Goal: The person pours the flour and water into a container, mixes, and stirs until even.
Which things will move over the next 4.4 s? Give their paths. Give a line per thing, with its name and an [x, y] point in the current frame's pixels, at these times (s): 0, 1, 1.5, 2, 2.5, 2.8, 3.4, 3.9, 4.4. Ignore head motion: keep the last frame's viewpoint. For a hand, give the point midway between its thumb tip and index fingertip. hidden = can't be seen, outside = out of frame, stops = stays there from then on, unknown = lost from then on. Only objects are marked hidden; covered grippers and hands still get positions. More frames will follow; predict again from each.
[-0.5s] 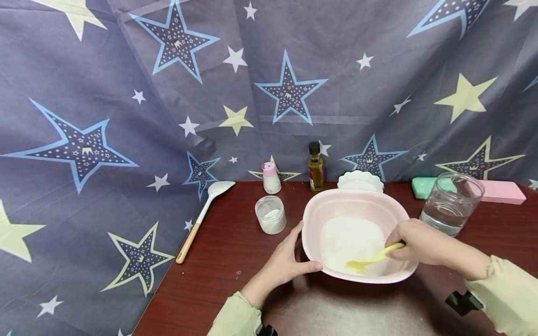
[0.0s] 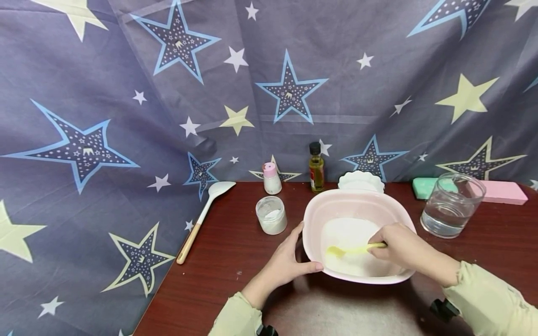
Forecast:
yellow plastic spoon: [356, 250] [394, 235] [391, 254] [370, 261] [357, 253] [353, 240] [382, 231] [395, 249] [375, 260]
right hand: [363, 250] [397, 240] [396, 254] [378, 261] [362, 253] [360, 243] [385, 235] [400, 250] [381, 257]

